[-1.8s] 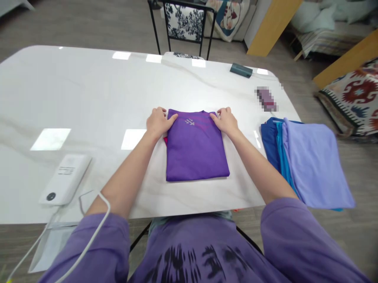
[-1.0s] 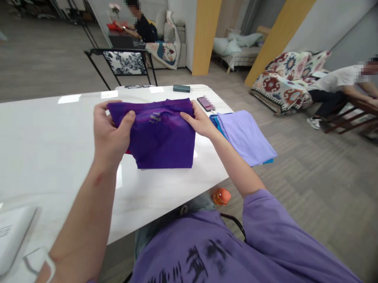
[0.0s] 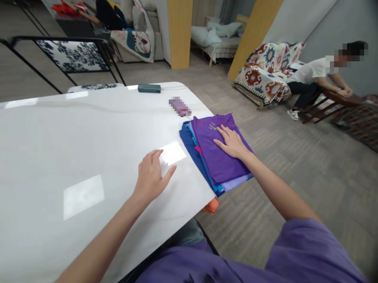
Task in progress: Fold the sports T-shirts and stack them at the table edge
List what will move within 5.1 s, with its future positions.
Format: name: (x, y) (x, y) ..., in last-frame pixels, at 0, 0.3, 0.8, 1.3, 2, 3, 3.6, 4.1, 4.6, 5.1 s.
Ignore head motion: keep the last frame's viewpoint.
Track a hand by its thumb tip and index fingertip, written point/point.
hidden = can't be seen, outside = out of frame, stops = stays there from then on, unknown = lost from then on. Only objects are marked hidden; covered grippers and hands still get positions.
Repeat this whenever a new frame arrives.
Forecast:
smartphone: (180, 107) (180, 107) (180, 107) (180, 107) (177, 108) (140, 100) (142, 99) (155, 95) (177, 106) (172, 107)
left hand: (173, 168)/(163, 150) (149, 185)/(139, 165) (164, 179)/(147, 154) (165, 182)/(147, 156) (165, 181)/(150, 158) (153, 173)/(146, 154) (165, 173)/(146, 153) (166, 177)/(150, 157) (166, 176)/(150, 156) unknown
right hand: (216, 140)/(217, 128) (197, 107)/(197, 104) (183, 109)/(180, 106) (183, 109)/(181, 106) (177, 115)/(182, 103) (148, 113)/(138, 88) (148, 113)/(139, 88) (158, 108)/(157, 83) (175, 112)/(181, 100) (163, 107)/(173, 96)

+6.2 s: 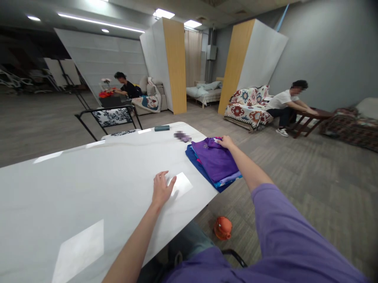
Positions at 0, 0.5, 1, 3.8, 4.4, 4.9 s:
purple and pink sports T-shirt: (216, 159) (217, 159) (212, 151) (128, 204) (126, 187) (129, 202)
left hand: (174, 178)/(169, 172) (173, 177)/(169, 172) (163, 175)/(162, 170) (59, 161)/(51, 164) (99, 209)/(88, 203) (85, 259)/(70, 245)
right hand: (218, 141)/(221, 140) (215, 139)/(215, 140) (209, 119)/(207, 120) (138, 127)/(143, 128) (149, 195)/(154, 178) (165, 152)/(167, 150)

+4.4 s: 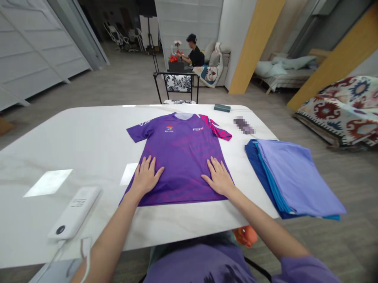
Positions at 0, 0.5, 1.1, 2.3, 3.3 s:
purple and pink sports T-shirt: (182, 157) (182, 172) (194, 177) stops
lavender printed T-shirt: (298, 177) (298, 177) (298, 177) (285, 183) (341, 206)
left hand: (161, 167)/(154, 157) (150, 202)/(142, 185) (148, 223)/(141, 200) unknown
right hand: (202, 176)/(207, 161) (225, 139)/(227, 136) (214, 173)/(214, 157) (289, 172)/(289, 164) outside

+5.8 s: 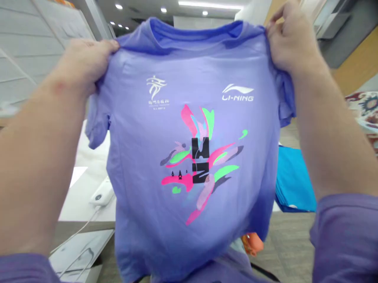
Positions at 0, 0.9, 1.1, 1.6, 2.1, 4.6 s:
lavender printed T-shirt: (192, 149) (185, 174) (233, 188) stops
blue Peak T-shirt: (294, 178) (294, 178) (294, 178) (278, 175) (274, 176) (179, 158)
left hand: (121, 47)/(115, 59) (172, 125)/(165, 123) (186, 125)/(181, 120) (251, 149)/(244, 149) (256, 153)/(250, 152) (158, 109)/(153, 114)
right hand: (270, 27)/(265, 26) (220, 129)/(222, 129) (260, 141)/(264, 141) (285, 159)/(285, 162) (277, 162)/(280, 162) unknown

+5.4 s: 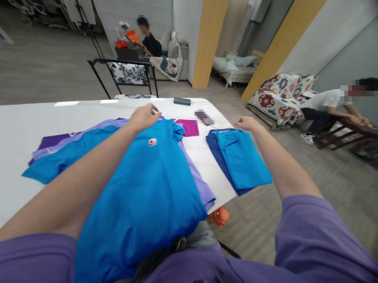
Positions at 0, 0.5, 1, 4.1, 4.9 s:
blue Peak T-shirt: (243, 159) (242, 160) (241, 160) (117, 184) (124, 183)
turquoise T-shirt with white print: hidden hidden hidden (236, 147) (243, 157)
left hand: (161, 115)/(156, 113) (225, 134)/(220, 136) unknown
right hand: (234, 124)/(237, 124) (245, 143)/(247, 145) (244, 136)/(245, 136) (163, 111)/(167, 107) (240, 137)/(242, 133)

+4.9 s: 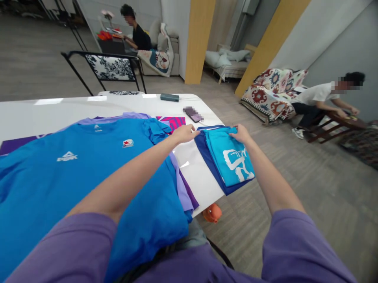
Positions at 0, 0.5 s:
turquoise T-shirt with white print: (230, 156) (244, 161)
left hand: (199, 133)/(194, 133) (214, 129)/(210, 133)
right hand: (230, 134)/(232, 129) (234, 143)/(235, 142)

